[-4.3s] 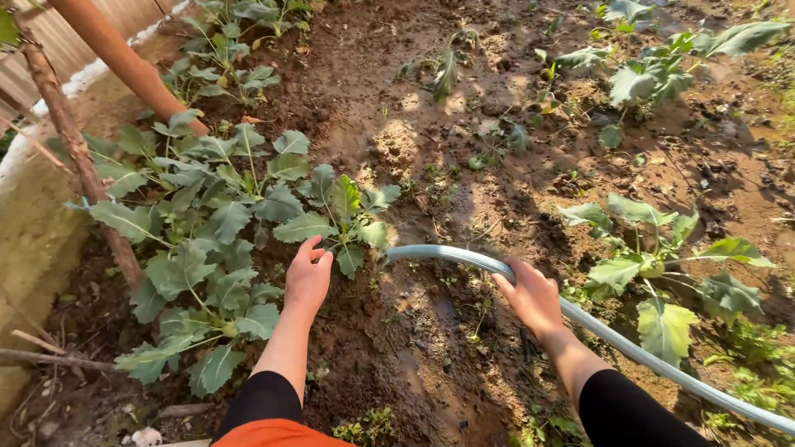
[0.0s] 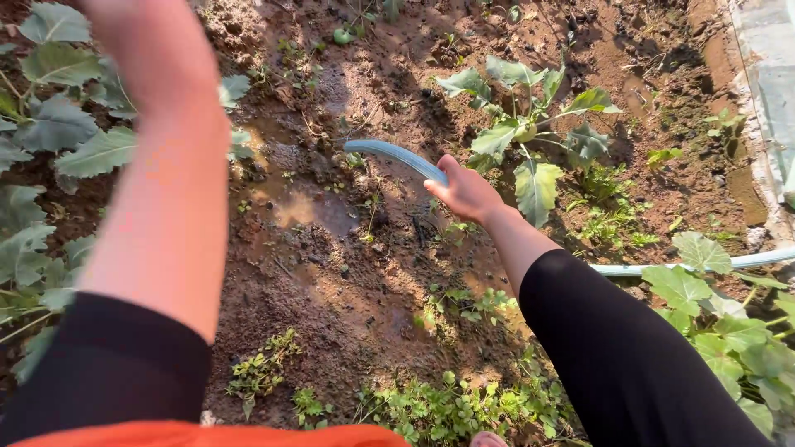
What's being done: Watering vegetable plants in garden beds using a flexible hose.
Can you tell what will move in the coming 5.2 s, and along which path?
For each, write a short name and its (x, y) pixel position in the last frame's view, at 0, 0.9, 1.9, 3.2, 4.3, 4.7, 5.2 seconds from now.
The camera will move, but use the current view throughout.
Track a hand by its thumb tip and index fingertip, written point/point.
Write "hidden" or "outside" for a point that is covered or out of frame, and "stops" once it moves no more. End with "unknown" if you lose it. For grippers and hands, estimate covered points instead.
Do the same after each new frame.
light blue garden hose: (425, 168) (586, 162) (618, 146) (638, 142) stops
left hand: outside (396, 145)/(379, 124) (385, 143)/(366, 117) (389, 122)/(370, 93) (389, 117)/(369, 89) stops
right hand: (427, 186)/(437, 179) (578, 170)/(587, 177) (610, 158)/(617, 163) (628, 150)/(639, 155) (629, 151)/(643, 154) stops

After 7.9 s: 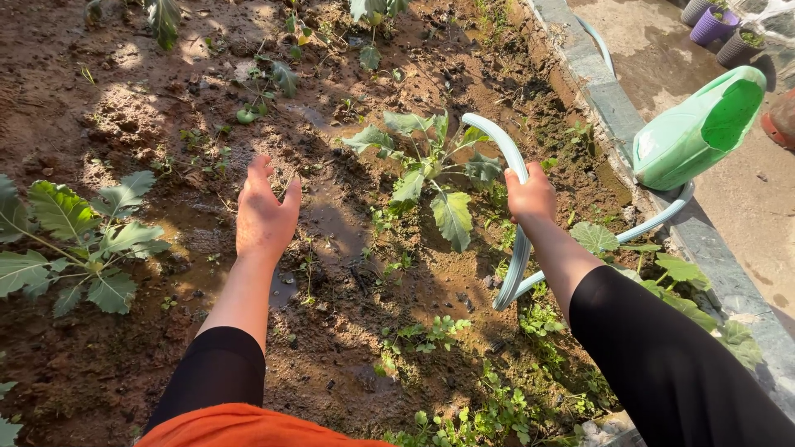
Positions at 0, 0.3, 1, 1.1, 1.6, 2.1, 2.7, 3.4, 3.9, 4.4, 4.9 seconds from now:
light blue garden hose: (515, 161) (503, 168) (466, 196) (464, 197) (454, 205) (449, 212) (444, 232) (448, 231) (451, 229) (451, 231) (440, 262)
left hand: (292, 181)/(265, 160) (292, 180)/(264, 160) (289, 182)/(259, 158) (289, 182)/(257, 157) (288, 182)/(259, 156) (286, 183)/(255, 156) (298, 202)/(274, 175) (298, 203)/(276, 175) (295, 202)/(275, 174) (295, 206)/(272, 175) (277, 218)/(259, 185)
right hand: (510, 172)/(521, 174) (501, 177)/(508, 179) (468, 202)/(473, 204) (465, 204)/(471, 205) (457, 212)/(466, 213) (457, 220)/(461, 220) (453, 241)/(459, 244) (461, 242)/(466, 243) (466, 238)/(469, 241) (464, 241)/(472, 245) (454, 267)/(463, 270)

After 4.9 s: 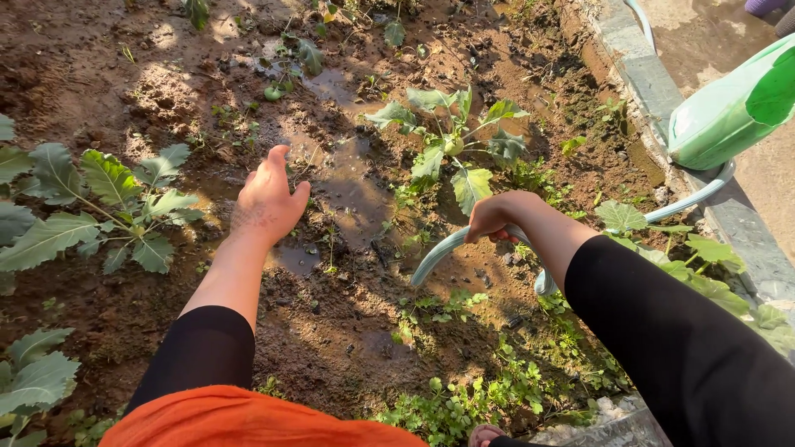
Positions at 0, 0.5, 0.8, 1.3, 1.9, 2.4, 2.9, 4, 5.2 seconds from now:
light blue garden hose: (460, 237) (461, 241) (468, 243) (475, 244) (473, 242) (460, 244) (432, 223) (331, 303) (337, 369)
left hand: (303, 184)/(286, 152) (307, 186)/(292, 155) (310, 186)/(294, 155) (312, 185)/(296, 152) (311, 184)/(295, 150) (306, 187)/(291, 153) (306, 192)/(290, 159) (152, 366)/(144, 350) outside
right hand: (474, 242)/(483, 245) (472, 247)/(482, 249) (477, 244)/(489, 247) (487, 244)/(500, 245) (485, 244)/(496, 246) (474, 246)/(483, 247) (443, 231)/(452, 235) (336, 309)/(366, 305) (346, 371)/(353, 365)

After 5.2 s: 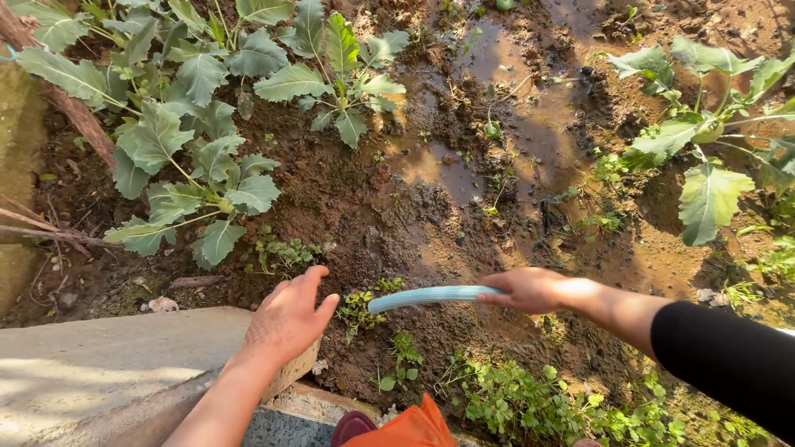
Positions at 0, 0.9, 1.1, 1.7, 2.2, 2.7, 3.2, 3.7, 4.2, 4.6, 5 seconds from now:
light blue garden hose: (470, 293) (475, 306) (475, 303) (473, 299) (476, 299) (481, 303) (486, 306) (515, 304) (533, 306) (554, 312) (575, 325)
left hand: (333, 303)/(326, 278) (316, 304)/(304, 273) (313, 297)/(301, 266) (308, 286)/(294, 255) (309, 293)/(296, 262) (312, 292)/(299, 262) (316, 289)/(306, 260) (344, 273)/(336, 246) (349, 267)/(342, 241) (397, 238)/(393, 206) (518, 266)/(523, 241)
right hand: (480, 300)/(482, 298) (488, 316)/(499, 315) (489, 313)/(496, 310) (488, 308)/(484, 299) (497, 293)/(482, 288) (501, 297)/(487, 293) (506, 298)/(493, 296) (531, 299)/(510, 297) (548, 298)/(531, 298) (565, 305)/(551, 304) (584, 316)/(568, 316)

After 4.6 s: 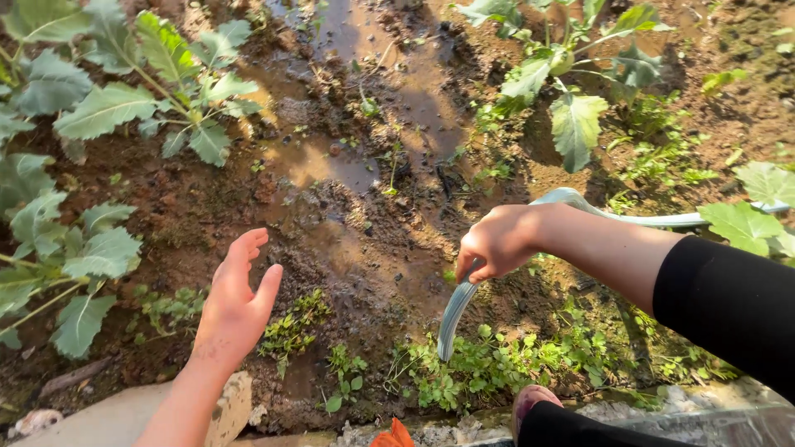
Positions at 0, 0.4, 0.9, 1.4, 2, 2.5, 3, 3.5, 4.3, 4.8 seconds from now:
light blue garden hose: (465, 292) (487, 296) (519, 299) (549, 294) (509, 284) (520, 270) (448, 238) (428, 185) (411, 179) (400, 179)
left hand: (277, 274)/(265, 238) (419, 257)/(420, 228) (426, 262)/(420, 233) (460, 235)/(460, 202) (454, 231)/(455, 196) (451, 228)/(452, 193) (444, 211)/(435, 187) (408, 205)/(395, 182) (319, 261)/(306, 248) (303, 257)/(281, 252)
right hand: (471, 283)/(461, 283) (492, 286)/(480, 289) (521, 288)/(515, 281) (549, 276)/(541, 266) (510, 269)/(513, 273) (520, 248)/(518, 248) (462, 234)/(475, 233) (450, 192)/(442, 184) (426, 185)/(423, 178) (401, 193)/(421, 186)

